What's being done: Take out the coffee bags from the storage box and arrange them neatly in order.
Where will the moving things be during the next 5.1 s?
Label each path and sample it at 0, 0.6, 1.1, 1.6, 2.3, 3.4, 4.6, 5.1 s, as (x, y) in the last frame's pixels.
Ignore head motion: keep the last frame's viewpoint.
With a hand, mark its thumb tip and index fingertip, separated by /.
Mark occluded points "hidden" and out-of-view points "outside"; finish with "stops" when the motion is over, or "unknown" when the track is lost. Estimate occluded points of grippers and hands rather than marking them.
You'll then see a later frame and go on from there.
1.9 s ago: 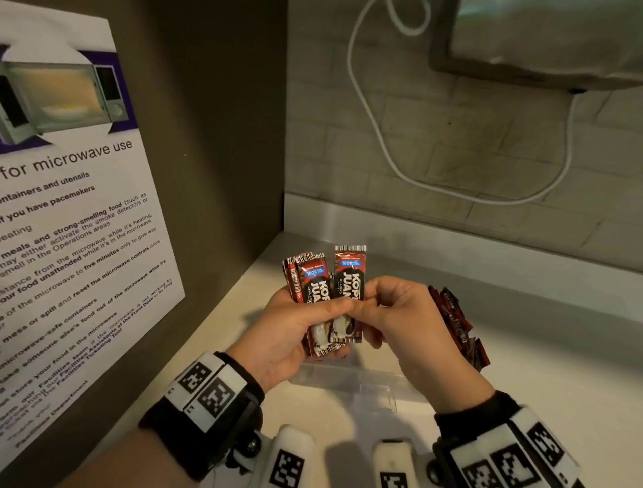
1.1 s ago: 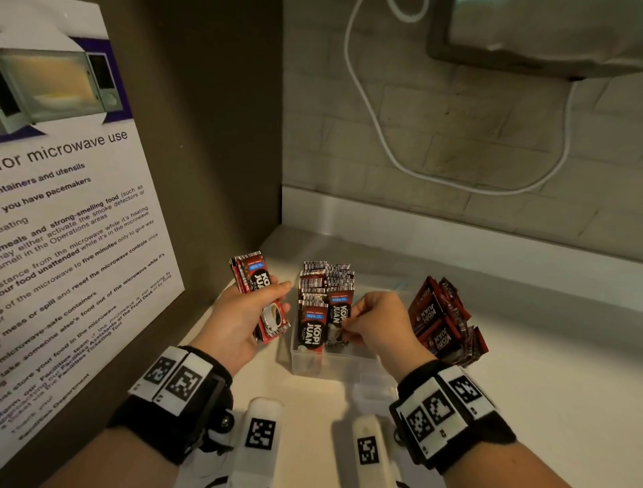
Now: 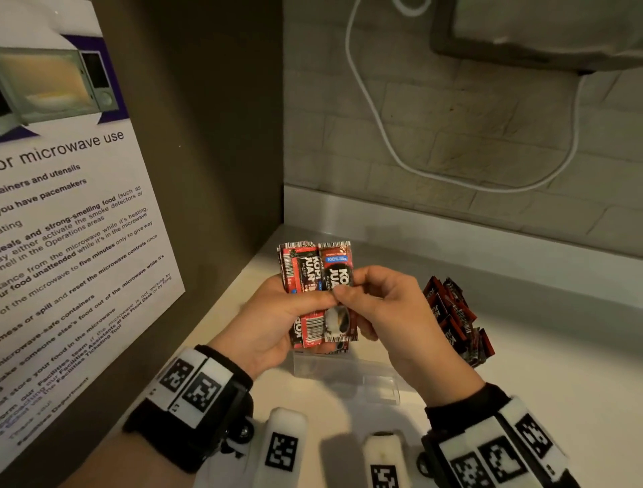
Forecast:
bunch of red and black coffee sachets: (306, 294) (265, 295) (270, 295) (281, 287) (300, 294) (345, 276) (334, 259) (286, 250)
Kopi Juan coffee sachet: (339, 290) (341, 330) (342, 328) (342, 333) (342, 333) hidden hidden hidden
Kopi Juan coffee sachet: hidden hidden hidden (305, 282) (360, 279) (341, 332) stops
left hand: (341, 296)/(341, 277) (289, 289)/(288, 277) (287, 290)/(291, 277) (311, 285)/(310, 274) (345, 303)/(332, 282) (347, 300)/(342, 270) (342, 280)/(328, 257) (309, 244)/(305, 245)
right hand: (337, 290)/(339, 292) (346, 338)/(355, 332) (341, 333)/(353, 325) (363, 292)/(379, 296) (364, 278)/(355, 266) (337, 348)/(356, 333) (324, 340)/(337, 323) (329, 342)/(356, 320)

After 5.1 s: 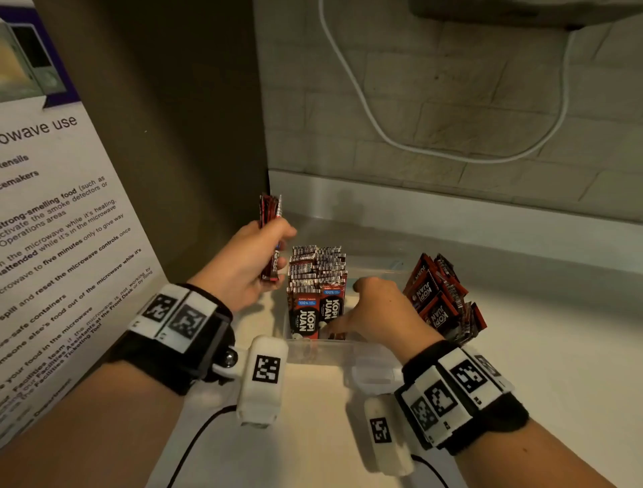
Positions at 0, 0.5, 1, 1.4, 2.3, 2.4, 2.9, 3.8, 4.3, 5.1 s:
bunch of red and black coffee sachets: (270, 235) (311, 268) (278, 245) (288, 251) (277, 266) (292, 272) (265, 242) (254, 270) (263, 272) (286, 273)
Kopi Juan coffee sachet: (331, 311) (325, 326) (325, 326) (325, 326) hidden hidden hidden hidden hidden hidden
Kopi Juan coffee sachet: hidden (338, 270) (323, 256) (348, 264) (331, 315) stops
Kopi Juan coffee sachet: hidden hidden hidden hidden hidden (310, 272) (338, 259) (358, 272) (355, 273) (351, 275)
left hand: (293, 228)/(290, 230) (342, 273)/(347, 256) (322, 238)/(319, 234) (324, 244)/(321, 244) (295, 251)/(303, 250) (314, 259)/(318, 255) (314, 244)/(301, 231) (271, 246)/(271, 252) (280, 249)/(280, 255) (306, 266)/(306, 261)
right hand: (321, 326)/(347, 302) (343, 245)/(339, 240) (346, 282)/(336, 287) (354, 270)/(361, 271) (350, 280)/(361, 288) (352, 260)/(357, 271) (368, 289)/(373, 284) (370, 282)/(364, 278) (356, 278)/(358, 281) (361, 239)/(369, 258)

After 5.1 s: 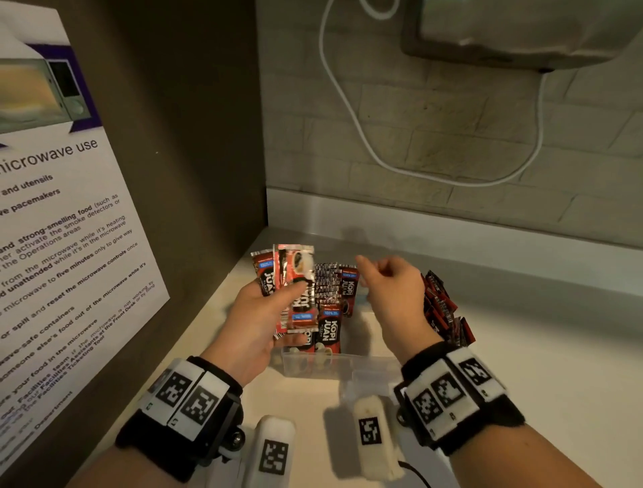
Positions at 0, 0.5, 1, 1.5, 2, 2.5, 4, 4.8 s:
bunch of red and black coffee sachets: (285, 288) (276, 280) (277, 274) (262, 279) (273, 289) (287, 290) hidden hidden
Kopi Juan coffee sachet: (300, 286) (341, 273) (360, 293) (354, 296) (350, 291) (349, 288) (349, 288) hidden
Kopi Juan coffee sachet: hidden hidden hidden hidden hidden (292, 291) (364, 293) (347, 297)
Kopi Juan coffee sachet: hidden hidden hidden hidden hidden hidden (259, 279) (276, 282)
left hand: (304, 281)/(305, 276) (319, 288)/(312, 278) (310, 269)/(304, 268) (292, 268)/(288, 269) (298, 274)/(298, 282) (298, 285)/(306, 283) (268, 261)/(270, 260) (285, 267)/(289, 264)
right hand: (356, 256)/(364, 274) (353, 277)/(362, 270) (356, 294)/(353, 285) (356, 302)/(361, 297) (351, 290)/(357, 296) (355, 275)/(368, 291) (367, 303)/(371, 302) (350, 297)/(355, 299)

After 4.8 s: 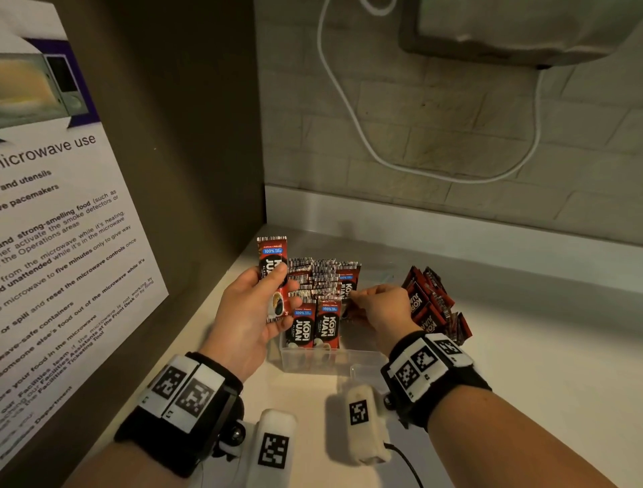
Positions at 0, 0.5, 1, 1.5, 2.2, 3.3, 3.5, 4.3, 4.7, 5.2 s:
Kopi Juan coffee sachet: (274, 278) (294, 274) (374, 264) (351, 296) (348, 292) (348, 291) (347, 291) (353, 291) stops
left hand: (284, 263)/(287, 260) (300, 273)/(304, 264) (300, 267)/(297, 260) (352, 250)/(355, 236) (353, 260)/(350, 258) (357, 260)/(359, 253) (352, 264)/(361, 258) (348, 267)/(358, 259) (350, 267)/(359, 259) (363, 261)/(364, 242)
right hand: (348, 293)/(353, 296) (360, 257)/(364, 269) (381, 262)/(383, 261) (353, 305)/(358, 302) (351, 299)/(356, 298) (348, 301)/(357, 299) (344, 299)/(352, 301) (356, 299)/(361, 296) (353, 296)/(363, 293) (356, 283)/(370, 281)

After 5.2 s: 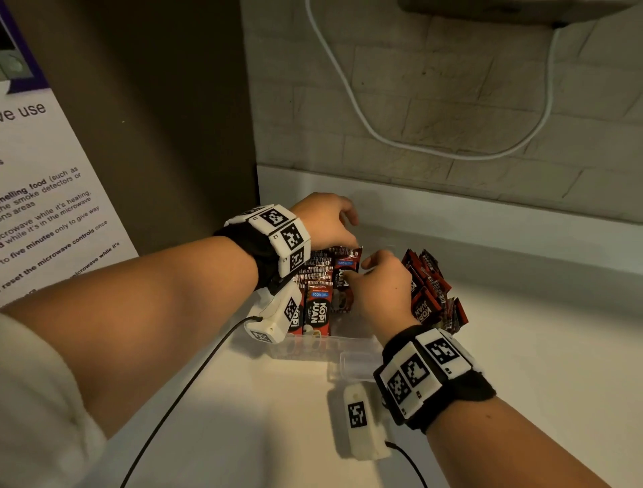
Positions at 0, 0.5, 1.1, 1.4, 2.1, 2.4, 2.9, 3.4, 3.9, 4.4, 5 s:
bunch of red and black coffee sachets: hidden hidden hidden hidden hidden hidden (407, 286) (400, 290) (404, 290) (403, 287) (384, 260)
left hand: (356, 244)/(357, 224) (449, 349)/(406, 248) (421, 334)/(409, 279) (430, 325)/(405, 277) (427, 291)/(422, 280) (428, 294)/(419, 275) (414, 302)/(410, 269) (407, 302)/(400, 276) (415, 299)/(412, 276) (410, 298)/(407, 276) (401, 257)/(400, 243)
right hand: (348, 267)/(363, 265) (443, 232)/(440, 225) (404, 273)/(408, 246) (400, 282)/(407, 249) (409, 278)/(404, 256) (418, 284)/(406, 256) (428, 295)/(411, 263) (419, 288)/(405, 264) (422, 286)/(406, 265) (422, 282)/(417, 262) (428, 254)/(441, 228)

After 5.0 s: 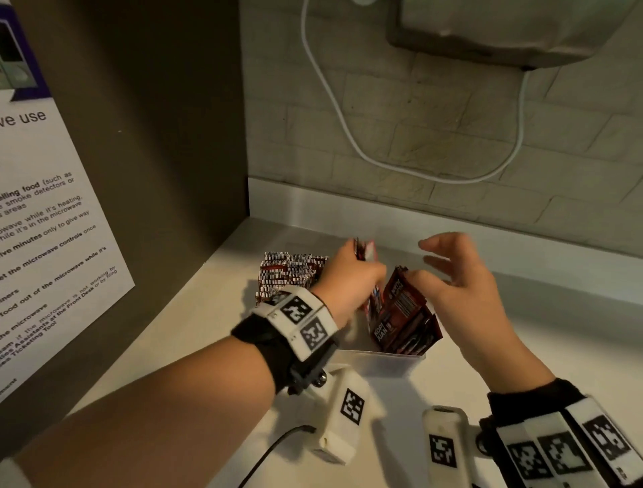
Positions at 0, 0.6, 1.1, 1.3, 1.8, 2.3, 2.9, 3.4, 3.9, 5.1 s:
bunch of red and black coffee sachets: (366, 274) (285, 259) (269, 257) (267, 255) (255, 256) (246, 238) (227, 247) (228, 255) (235, 258) (243, 247)
Kopi Juan coffee sachet: hidden hidden (285, 248) (288, 248) (324, 248) (299, 259) (347, 282) (332, 289) (329, 292) hidden
left hand: (382, 271)/(381, 258) (310, 222)/(289, 206) (292, 244)/(302, 234) (292, 246)/(299, 233) (286, 233)/(291, 244) (287, 234)/(276, 224) (260, 219)/(256, 226) (266, 233)/(257, 238) (278, 242)/(265, 241) (289, 247)/(271, 230)
right hand: (406, 270)/(419, 245) (269, 306)/(296, 272) (275, 299)/(290, 248) (301, 310)/(278, 233) (327, 242)/(318, 244) (343, 252)/(338, 256) (350, 287)/(342, 286) (327, 303)/(335, 298) (327, 302)/(342, 295) (302, 292)/(278, 275)

